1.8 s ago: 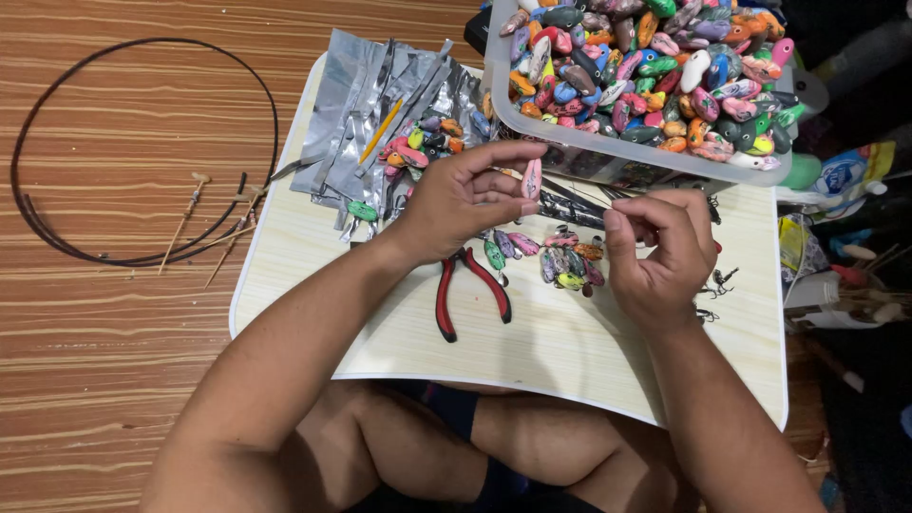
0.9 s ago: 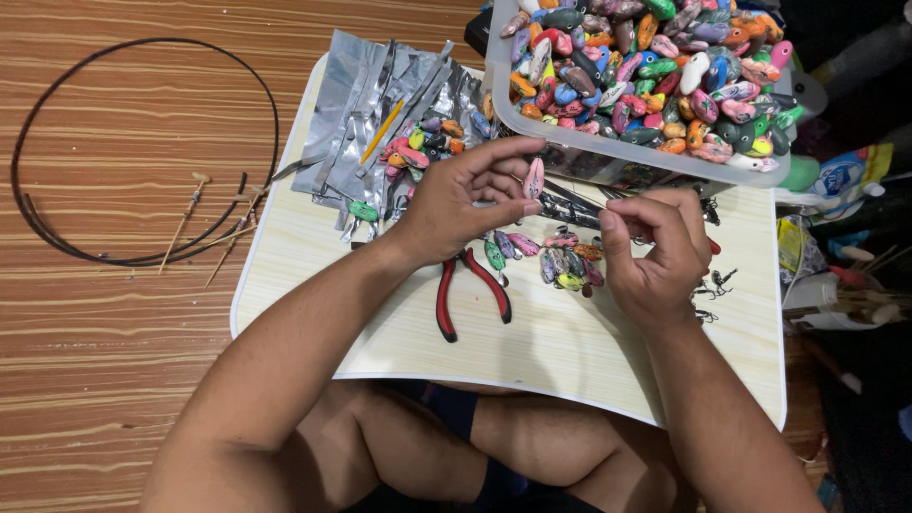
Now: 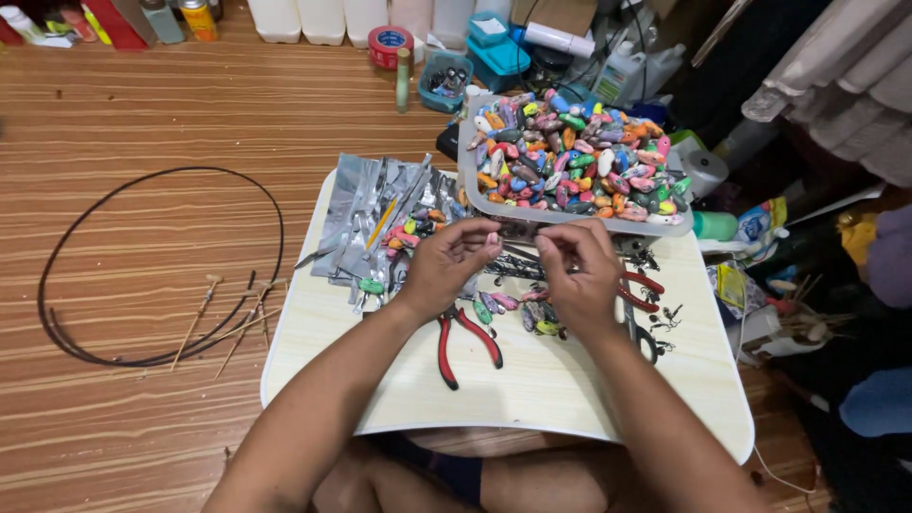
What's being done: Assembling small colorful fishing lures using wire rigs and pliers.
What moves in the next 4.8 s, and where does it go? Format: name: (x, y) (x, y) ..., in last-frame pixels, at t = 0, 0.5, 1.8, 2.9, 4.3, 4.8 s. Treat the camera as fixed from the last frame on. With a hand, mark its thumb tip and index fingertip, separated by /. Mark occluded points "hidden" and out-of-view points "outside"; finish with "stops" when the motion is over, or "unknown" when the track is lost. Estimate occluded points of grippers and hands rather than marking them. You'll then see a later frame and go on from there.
pink fishing lure: (493, 239) (482, 242) (486, 220) stops
left hand: (503, 251)/(500, 222) (485, 242)/(483, 217) (467, 214)/(484, 198) stops
right hand: (539, 237)/(542, 231) (532, 242)/(535, 235) (511, 253)/(514, 245) stops

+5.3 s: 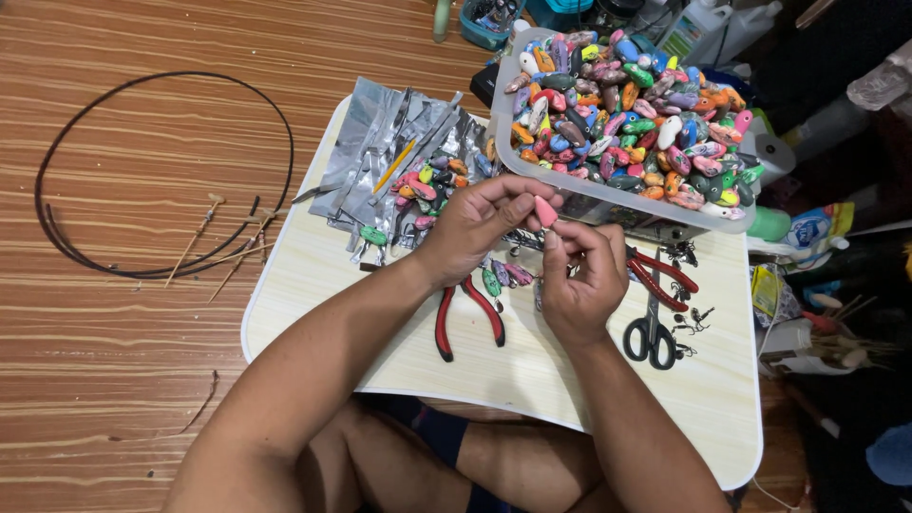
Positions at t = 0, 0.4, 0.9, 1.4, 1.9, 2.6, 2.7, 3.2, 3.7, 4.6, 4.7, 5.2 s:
left hand: (528, 196)/(551, 186) (531, 195)/(553, 186) (531, 196)/(553, 189) (534, 199)/(555, 192) (530, 196)/(554, 190) (533, 202)/(554, 200) (535, 206)/(555, 204) (540, 213)/(554, 209) (521, 182)/(542, 173) (553, 228)/(550, 200) (552, 222)/(553, 195) (549, 221)/(576, 215)
right hand: (554, 229)/(558, 220) (553, 230)/(559, 222) (555, 232)/(559, 222) (558, 229)/(564, 221) (558, 230)/(562, 221) (559, 231)/(560, 225) (557, 229)/(557, 223) (556, 232)/(556, 226) (540, 228)/(547, 214) (534, 235)/(545, 227) (535, 236)/(545, 229) (534, 227)/(546, 224)

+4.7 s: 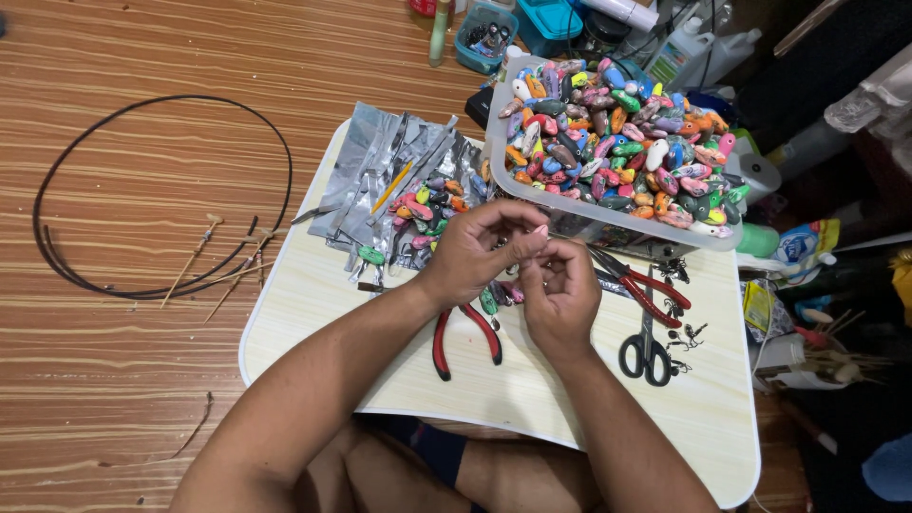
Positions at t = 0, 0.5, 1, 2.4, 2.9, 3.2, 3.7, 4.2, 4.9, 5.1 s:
pink fishing lure: (540, 234) (549, 245) (538, 230) (514, 196) (515, 197) (516, 201) (536, 228) (538, 231) stops
left hand: (544, 244)/(545, 218) (541, 244)/(567, 238) (531, 219)/(544, 204) (496, 182)/(514, 166) (499, 184)/(516, 168) (499, 188)/(518, 172) (523, 215)/(542, 204) (525, 221)/(545, 208) (525, 224)/(543, 213) (527, 226)/(544, 217)
right hand: (528, 257)/(538, 250) (527, 249)/(539, 246) (532, 247)/(542, 246) (543, 248)/(546, 231) (543, 248)/(544, 232) (539, 249)/(541, 233) (542, 251)/(543, 238) (547, 251)/(548, 240) stops

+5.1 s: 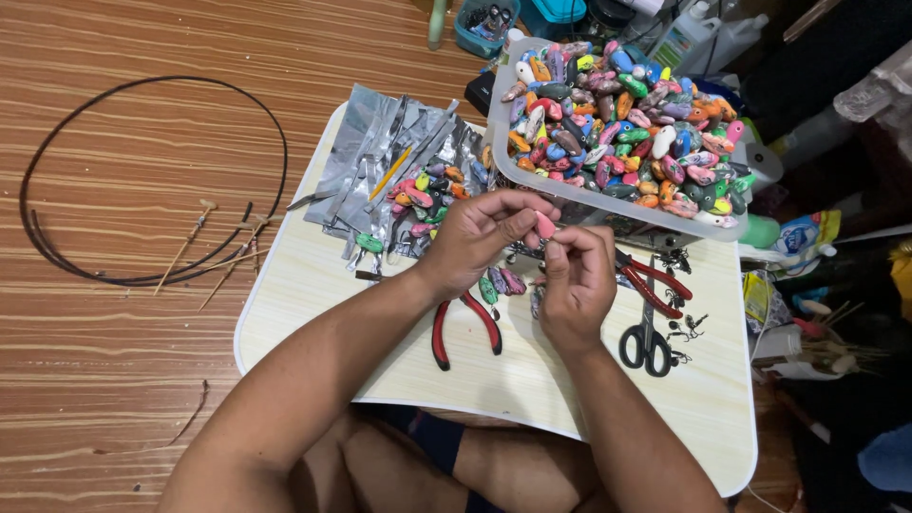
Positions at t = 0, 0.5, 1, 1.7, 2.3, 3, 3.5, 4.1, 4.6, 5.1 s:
pink fishing lure: (544, 225) (544, 230) (546, 230) (529, 203) (595, 207) (602, 217) (610, 206) (602, 224) (605, 240) (596, 231)
left hand: (530, 215)/(547, 206) (528, 217)/(547, 211) (537, 219)/(555, 213) (522, 197)/(525, 181) (620, 219)/(600, 192) (615, 224)/(619, 204) (611, 209)/(625, 191) (611, 228)/(614, 211) (613, 241)/(621, 233) (603, 233)/(609, 222)
right hand: (555, 240)/(552, 234) (556, 245)/(553, 240) (548, 246)/(547, 243) (531, 236)/(535, 223) (591, 232)/(587, 231) (588, 241)/(591, 235) (584, 250)/(585, 242) (595, 242)/(590, 234) (622, 241)/(622, 238) (683, 232)/(737, 217)

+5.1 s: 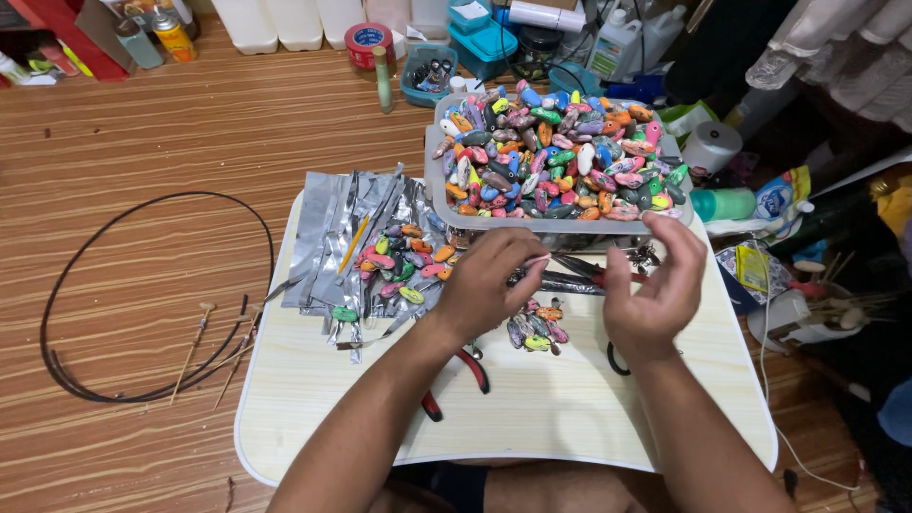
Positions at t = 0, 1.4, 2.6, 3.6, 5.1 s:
pink fishing lure: (537, 261) (531, 267) (528, 276) (523, 283) (520, 284)
left hand: (544, 260)/(545, 250) (540, 265)/(537, 259) (540, 293)/(543, 280) (534, 300)/(537, 288) (534, 300)/(532, 290)
right hand: (614, 243)/(657, 219) (577, 259)/(570, 253) (566, 282)/(561, 289) (566, 287)/(563, 300) (570, 296)/(564, 299)

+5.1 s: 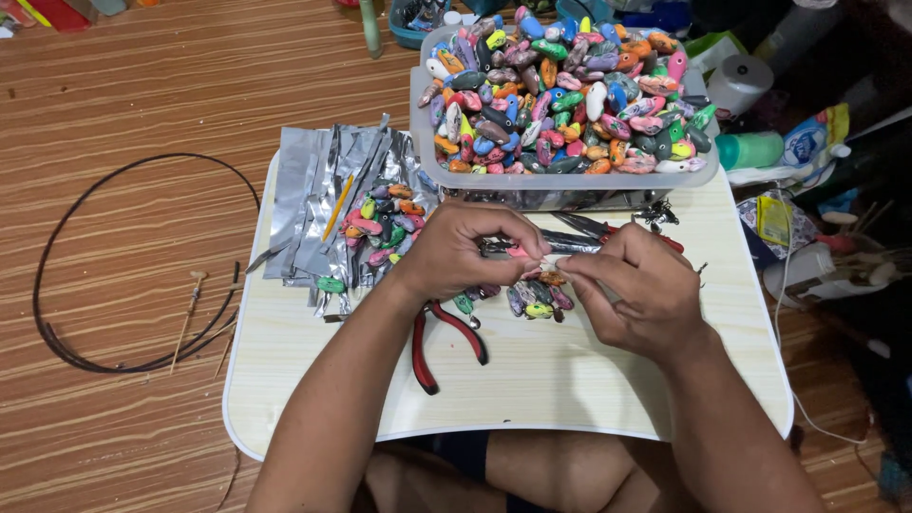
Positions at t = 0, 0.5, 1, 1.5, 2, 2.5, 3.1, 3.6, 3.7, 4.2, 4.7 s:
pink fishing lure: (520, 252) (521, 252) (522, 250) (517, 248) (519, 251) (514, 248) (513, 249) (520, 238) (527, 244) (571, 217) (570, 222)
left hand: (535, 269)/(533, 259) (533, 267)/(529, 256) (533, 272)/(536, 257) (530, 266)/(531, 252) (530, 275)/(534, 258) (526, 269)/(527, 256) (522, 265)/(524, 251) (535, 253)/(537, 238) (541, 260)/(545, 243) (531, 225)/(533, 202) (533, 230)/(551, 220)
right hand: (574, 265)/(568, 267) (578, 263)/(570, 271) (569, 261)/(566, 273) (573, 265)/(569, 272) (561, 271)/(561, 281) (569, 265)/(568, 277) (576, 271)/(568, 270) (565, 251)/(556, 233) (550, 259)/(546, 237) (588, 221)/(588, 209) (580, 230)/(572, 223)

